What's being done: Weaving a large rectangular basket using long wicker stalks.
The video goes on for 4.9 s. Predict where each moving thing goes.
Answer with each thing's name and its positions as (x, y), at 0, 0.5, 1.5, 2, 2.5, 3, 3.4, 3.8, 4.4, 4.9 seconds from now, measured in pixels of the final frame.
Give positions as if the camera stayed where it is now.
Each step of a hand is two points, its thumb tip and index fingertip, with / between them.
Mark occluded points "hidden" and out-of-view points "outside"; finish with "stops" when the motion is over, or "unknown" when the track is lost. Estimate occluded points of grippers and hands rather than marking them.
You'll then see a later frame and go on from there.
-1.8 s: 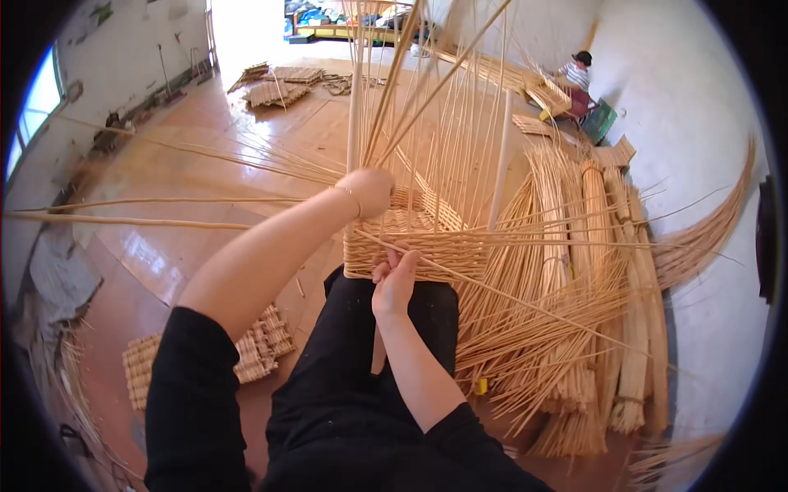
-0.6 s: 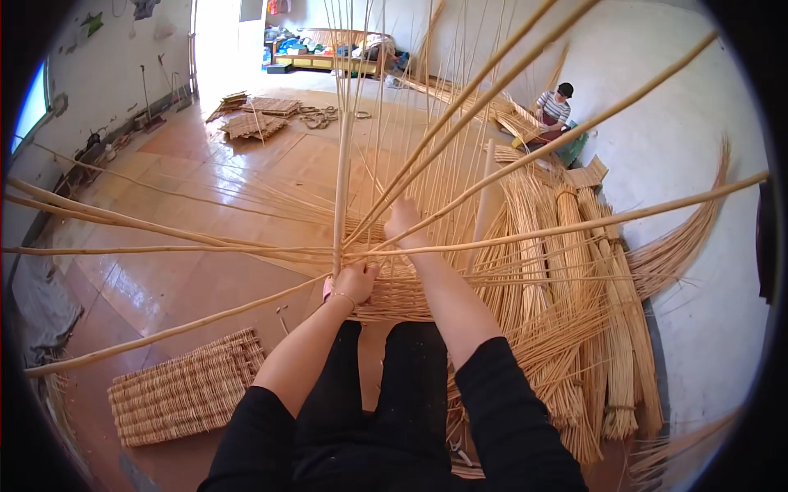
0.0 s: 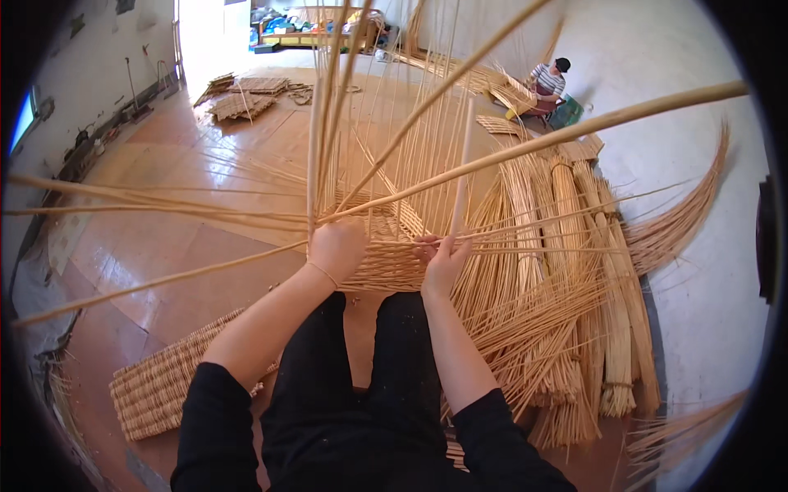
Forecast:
rectangular wicker basket with upright stalks: (379, 248) (377, 243) (370, 245) (396, 245) (362, 243) (360, 242) (367, 247) (361, 248) (375, 243) (361, 243)
left hand: (370, 242)/(352, 239) (405, 237)/(386, 244) (390, 229)/(377, 231) (320, 245)/(322, 234) (362, 241)/(372, 234) (396, 244)/(410, 241) (389, 245)/(402, 245) (348, 236)/(363, 236) (340, 239)/(334, 245) (325, 237)/(316, 247)
right hand: (450, 233)/(460, 224) (434, 204)/(441, 175) (474, 247)/(465, 248) (303, 275)/(308, 252) (347, 236)/(355, 236) (388, 251)/(391, 250) (406, 258)/(403, 256) (375, 242)/(381, 260) (391, 211)/(398, 201) (422, 211)/(425, 204)

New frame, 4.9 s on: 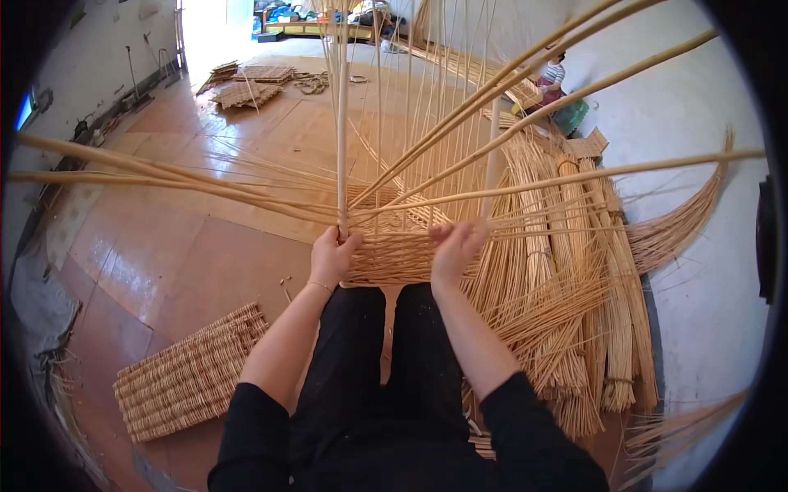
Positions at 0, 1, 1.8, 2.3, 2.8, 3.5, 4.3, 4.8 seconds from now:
rectangular wicker basket with upright stalks: (396, 242) (389, 242) (384, 243) (376, 242) (375, 242) (375, 242) (435, 255) (466, 265)
yellow tape measure: hidden hidden hidden hidden (502, 381) (502, 381) (484, 382) (477, 382)
left hand: (358, 235)/(348, 245) (398, 237)/(380, 238) (399, 226)/(379, 229) (424, 215)/(411, 212) (430, 232)/(411, 237) (416, 221)/(405, 228) (444, 262)/(427, 270) (469, 293)/(458, 296)
right hand: (459, 212)/(460, 205) (461, 233)/(460, 234) (479, 224)/(487, 214) (474, 233)/(474, 232) (466, 208)/(478, 190) (450, 227)/(469, 232) (462, 317)/(489, 300) (470, 393)/(478, 387)

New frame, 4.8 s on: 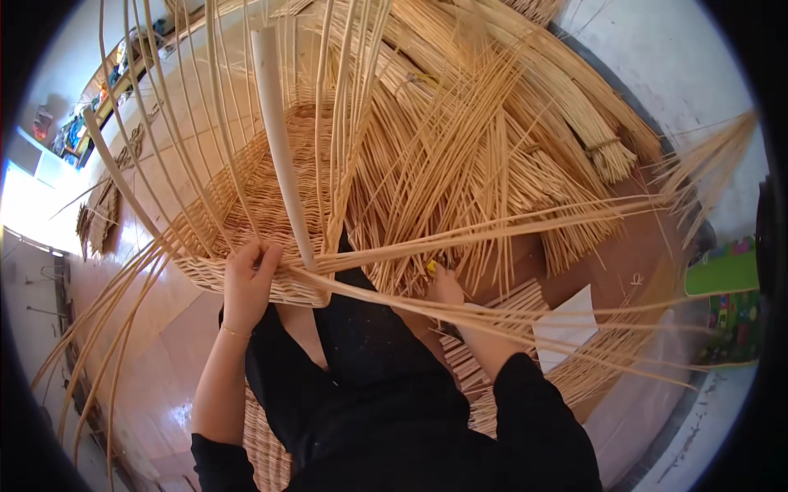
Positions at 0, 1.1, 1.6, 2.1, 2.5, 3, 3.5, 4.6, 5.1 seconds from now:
rectangular wicker basket with upright stalks: (271, 209) (229, 236) (210, 223) (194, 228) (194, 228) (194, 228) (196, 228) (214, 222) (214, 222)
yellow tape measure: (433, 267) (247, 265) (296, 290) (269, 224) (270, 180) (275, 194) (224, 253) (233, 244) (237, 186)
left hand: (277, 249)/(274, 259) (241, 251)/(241, 259) (265, 293)/(269, 274) (91, 210)/(97, 210) (97, 196)/(103, 202) (97, 204)/(102, 206) (135, 219)/(136, 225) (99, 216)/(104, 209) (98, 203)/(106, 205)
right hand: (435, 285)/(440, 270) (233, 291)/(250, 257) (266, 299)/(281, 274) (229, 217)/(257, 218) (231, 176)/(258, 180) (245, 184)/(269, 185) (186, 245)/(197, 247) (211, 220)/(229, 223) (201, 174)/(225, 179)

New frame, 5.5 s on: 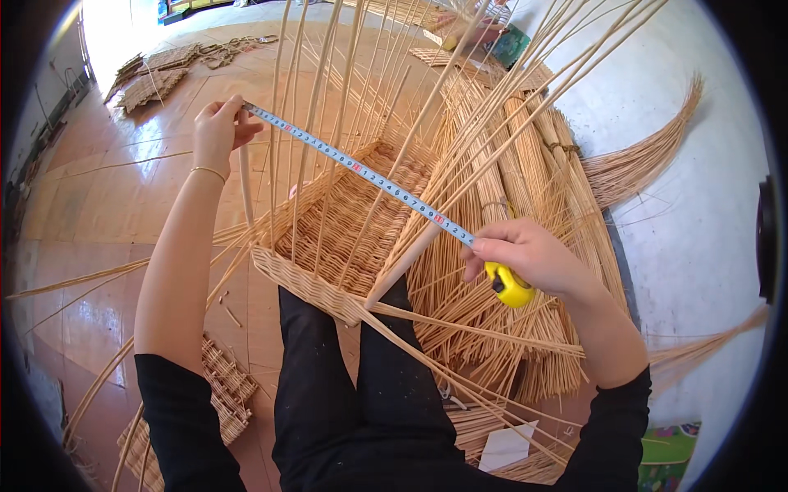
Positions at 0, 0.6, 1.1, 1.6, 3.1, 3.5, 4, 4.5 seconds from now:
rectangular wicker basket with upright stalks: (348, 228) (345, 227) (337, 229) (335, 229) (428, 221) (424, 222) (419, 220) (398, 216)
yellow tape measure: (508, 285) (468, 284) (488, 294) (509, 273) (448, 223) (462, 165) (468, 157) (434, 212)
left hand: (237, 101)/(240, 108) (254, 170)/(245, 156) (244, 146)/(237, 139) (241, 98)/(246, 104) (345, 273)/(339, 271) (344, 296)/(341, 292) (337, 295)/(333, 289) (341, 295)/(337, 296)
right hand: (477, 249)/(469, 266) (437, 246)/(435, 264) (450, 257)/(447, 277) (470, 239)/(468, 256) (477, 208)/(465, 208) (486, 155)/(481, 158) (492, 147)/(485, 149) (473, 186)/(457, 187)

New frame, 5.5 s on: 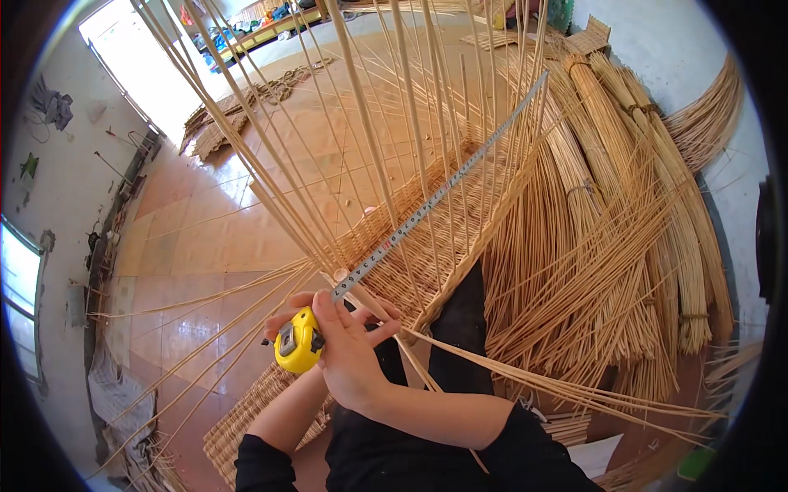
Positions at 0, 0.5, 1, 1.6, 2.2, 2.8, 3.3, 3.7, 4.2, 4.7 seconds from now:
rectangular wicker basket with upright stalks: (425, 234) (411, 246) (404, 268) (386, 258) (380, 244) (384, 246) (396, 236) (443, 227) (435, 255) (504, 225)
yellow tape measure: (298, 342) (279, 319) (463, 444) (493, 349) stops
left hand: (384, 315)/(385, 305) (411, 308)/(407, 304) (398, 265)/(400, 259) (351, 306)/(357, 294) (312, 271)/(289, 257) (312, 266)/(296, 253) (326, 208)/(335, 252) (365, 277)/(370, 268) (434, 245)/(428, 256) (393, 213)/(407, 235)
right hand: (328, 292)/(290, 303) (317, 307)/(283, 310) (466, 425)/(454, 430) (499, 262)/(479, 260) (380, 280)/(383, 293) (382, 282)/(384, 296) (356, 289)/(364, 301) (393, 273)/(373, 285) (463, 279)/(452, 266) (493, 258)/(474, 232)

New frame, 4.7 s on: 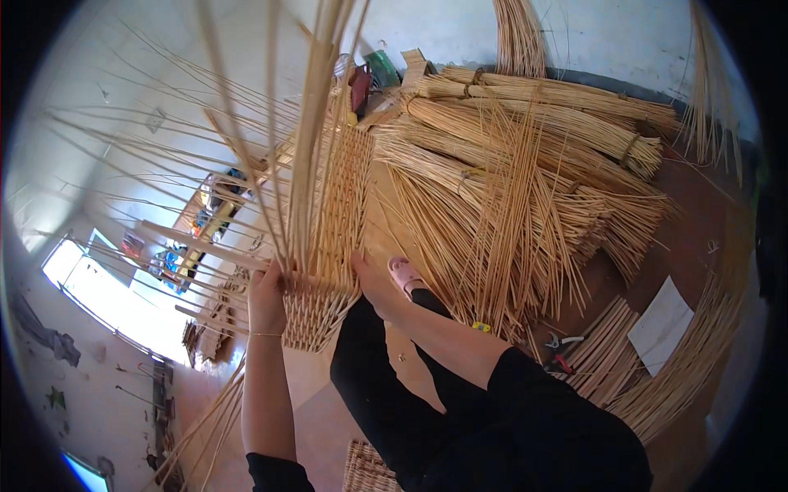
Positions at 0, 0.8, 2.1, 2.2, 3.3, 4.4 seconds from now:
rectangular wicker basket with upright stalks: (323, 234) (353, 296) (326, 312) (326, 311) (347, 317) (367, 302)
left hand: (275, 256)/(291, 264) (258, 387)/(261, 384) (363, 285)/(364, 288) (368, 279)/(370, 287) (272, 407)/(253, 398) (282, 428)/(268, 442)
right hand: (355, 255)/(351, 254) (419, 303)/(415, 308) (381, 260)/(382, 257) (390, 261)/(390, 263) (411, 222)/(411, 226) (431, 228)/(428, 237)

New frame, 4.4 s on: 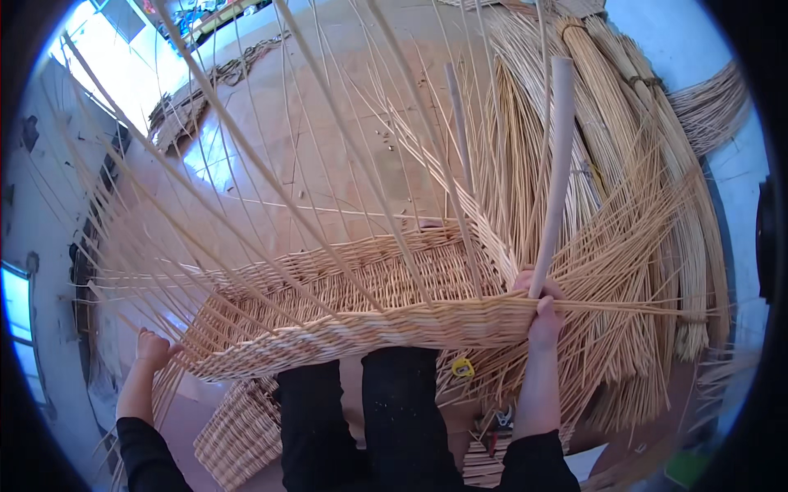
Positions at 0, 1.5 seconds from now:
rectangular wicker basket with upright stalks: (363, 301) (284, 317)
yellow tape measure: (462, 368) (407, 427)
left hand: (181, 348)/(162, 354) (356, 434)/(365, 406)
right hand: (547, 300)/(524, 284) (412, 423)/(427, 388)

